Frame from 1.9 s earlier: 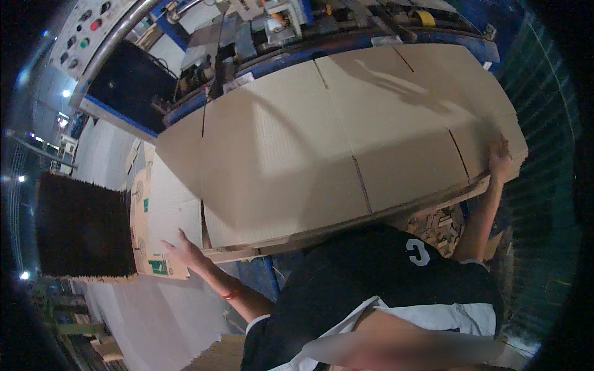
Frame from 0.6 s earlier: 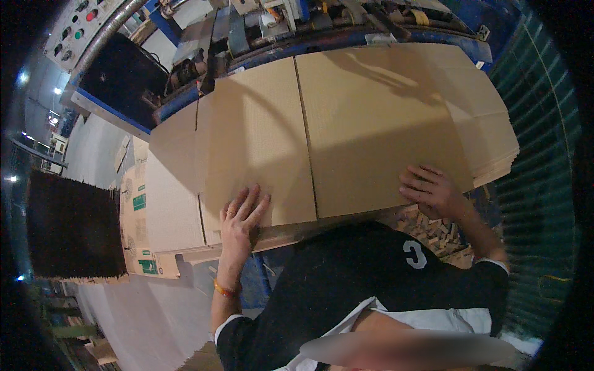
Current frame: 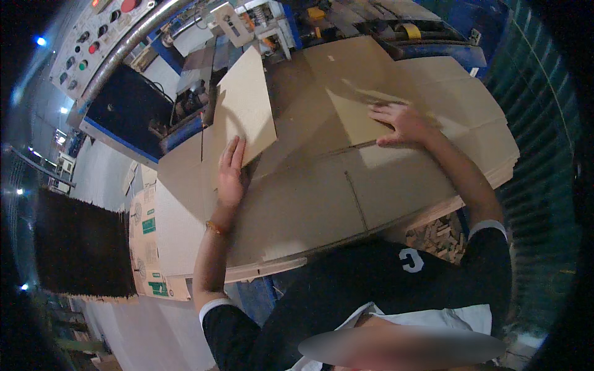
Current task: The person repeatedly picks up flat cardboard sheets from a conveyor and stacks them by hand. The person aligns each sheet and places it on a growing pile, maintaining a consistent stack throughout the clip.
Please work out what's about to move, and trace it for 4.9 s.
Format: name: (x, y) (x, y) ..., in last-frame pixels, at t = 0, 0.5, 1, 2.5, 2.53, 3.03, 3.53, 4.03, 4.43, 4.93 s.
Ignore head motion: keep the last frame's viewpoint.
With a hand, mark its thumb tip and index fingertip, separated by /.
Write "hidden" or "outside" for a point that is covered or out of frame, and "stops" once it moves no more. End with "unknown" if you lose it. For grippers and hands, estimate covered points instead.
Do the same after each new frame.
brown slotted cardboard sheet: (311, 100) (318, 67) hidden hidden hidden hidden hidden hidden hidden hidden
brown slotted cardboard sheet: (334, 176) (334, 176) (361, 145) (328, 162) (327, 161) (312, 96) (302, 63) hidden hidden hidden
left hand: (242, 164)/(244, 137) (237, 132)/(223, 109) (198, 237)/(176, 235) (262, 242)/(270, 219) (260, 240)/(268, 217) (239, 150)/(243, 128) (237, 140)/(223, 119) (188, 248)/(176, 263) (150, 264)/(140, 263) (154, 244)/(156, 240)
right hand: (382, 143)/(375, 113) (366, 114)/(360, 102) (472, 163)/(490, 160) (415, 214)/(408, 193) (414, 211)/(409, 187) (381, 129)/(379, 104) (373, 121)/(370, 105) (473, 155)/(485, 146) (482, 150)/(492, 144) (516, 143)/(520, 130)

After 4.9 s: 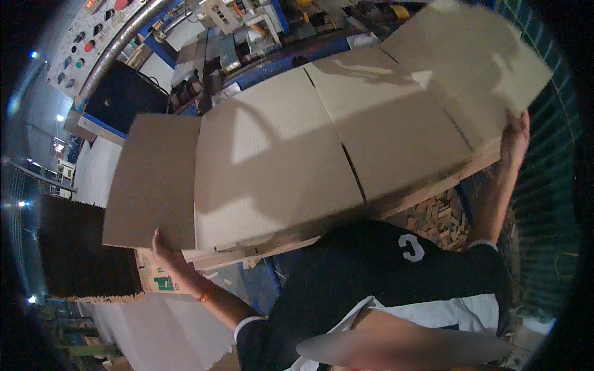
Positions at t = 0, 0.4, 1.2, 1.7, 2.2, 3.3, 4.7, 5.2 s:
brown slotted cardboard sheet: (325, 134) (321, 144) (307, 77) (308, 30) hidden hidden hidden hidden
left hand: (154, 231)/(156, 227) (242, 233)/(237, 216) (245, 142)/(243, 119) (203, 147)/(180, 138) (186, 230)/(170, 235) (253, 224)/(259, 202) (184, 226)/(168, 233) (153, 258)/(147, 260)
right hand: (509, 113)/(513, 100) (415, 197)/(409, 187) (379, 112)/(373, 84) (397, 100)/(401, 78) (464, 130)/(485, 126) (417, 192)/(404, 184) (467, 134)/(486, 128) (494, 121)/(502, 117)

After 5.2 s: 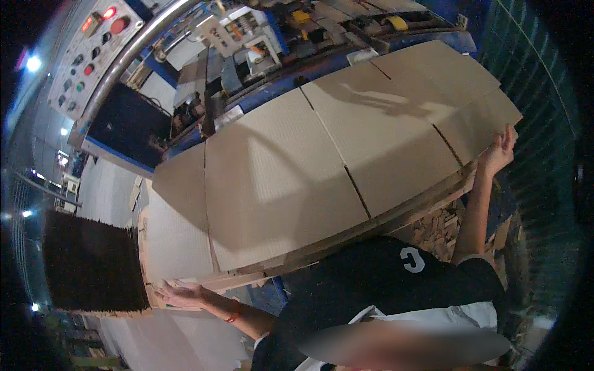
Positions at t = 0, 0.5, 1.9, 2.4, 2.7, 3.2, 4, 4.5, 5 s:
brown slotted cardboard sheet: (325, 153) (328, 164) (330, 159) (320, 155) (319, 152) (303, 109) (246, 58) hidden hidden
brown slotted cardboard sheet: hidden hidden hidden hidden hidden (332, 170) (316, 162) (312, 167) (328, 174)
left hand: (162, 281)/(155, 281) (182, 268)/(180, 265) (226, 183)/(213, 173) (230, 183)/(215, 169) (281, 244)/(259, 205) (257, 176)/(240, 147) (186, 252)/(170, 268) (164, 283)/(159, 286) (189, 271)/(183, 266)
right hand: (496, 131)/(504, 126) (501, 152)/(510, 136) (420, 91)/(422, 97) (418, 94)/(419, 90) (433, 189)/(426, 150) (403, 141)/(393, 105) (480, 138)/(494, 130) (502, 131)/(508, 127) (498, 165)/(506, 148)

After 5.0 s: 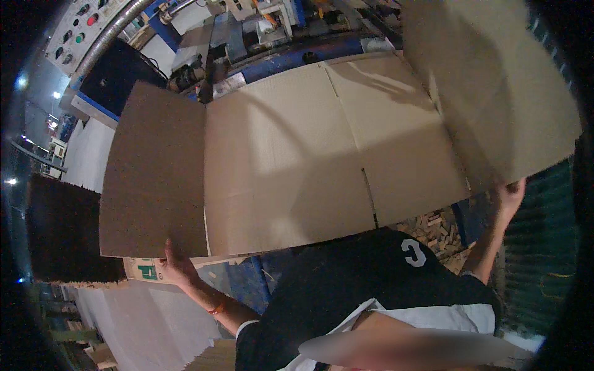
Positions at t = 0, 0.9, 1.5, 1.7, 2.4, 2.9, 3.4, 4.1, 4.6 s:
brown slotted cardboard sheet: (339, 148) (323, 102) (306, 26) (306, 26) hidden hidden hidden hidden hidden
brown slotted cardboard sheet: hidden (332, 133) (332, 133) (332, 133) (337, 129) (333, 137) (331, 142) (299, 81) (244, 52)
left hand: (169, 243)/(164, 237) (243, 176)/(250, 152) (226, 134)/(203, 114) (172, 204)/(148, 206) (147, 249)/(137, 250) (151, 234)/(141, 232) (249, 226)/(254, 199) (246, 137)/(251, 113) (222, 174)/(200, 149)
right hand: (497, 173)/(507, 159) (402, 152)/(397, 118) (402, 103)/(404, 82) (466, 135)/(482, 124) (489, 135)/(492, 130) (516, 140)/(521, 131) (417, 203)/(407, 192) (393, 114)/(385, 87) (372, 95)/(366, 83)

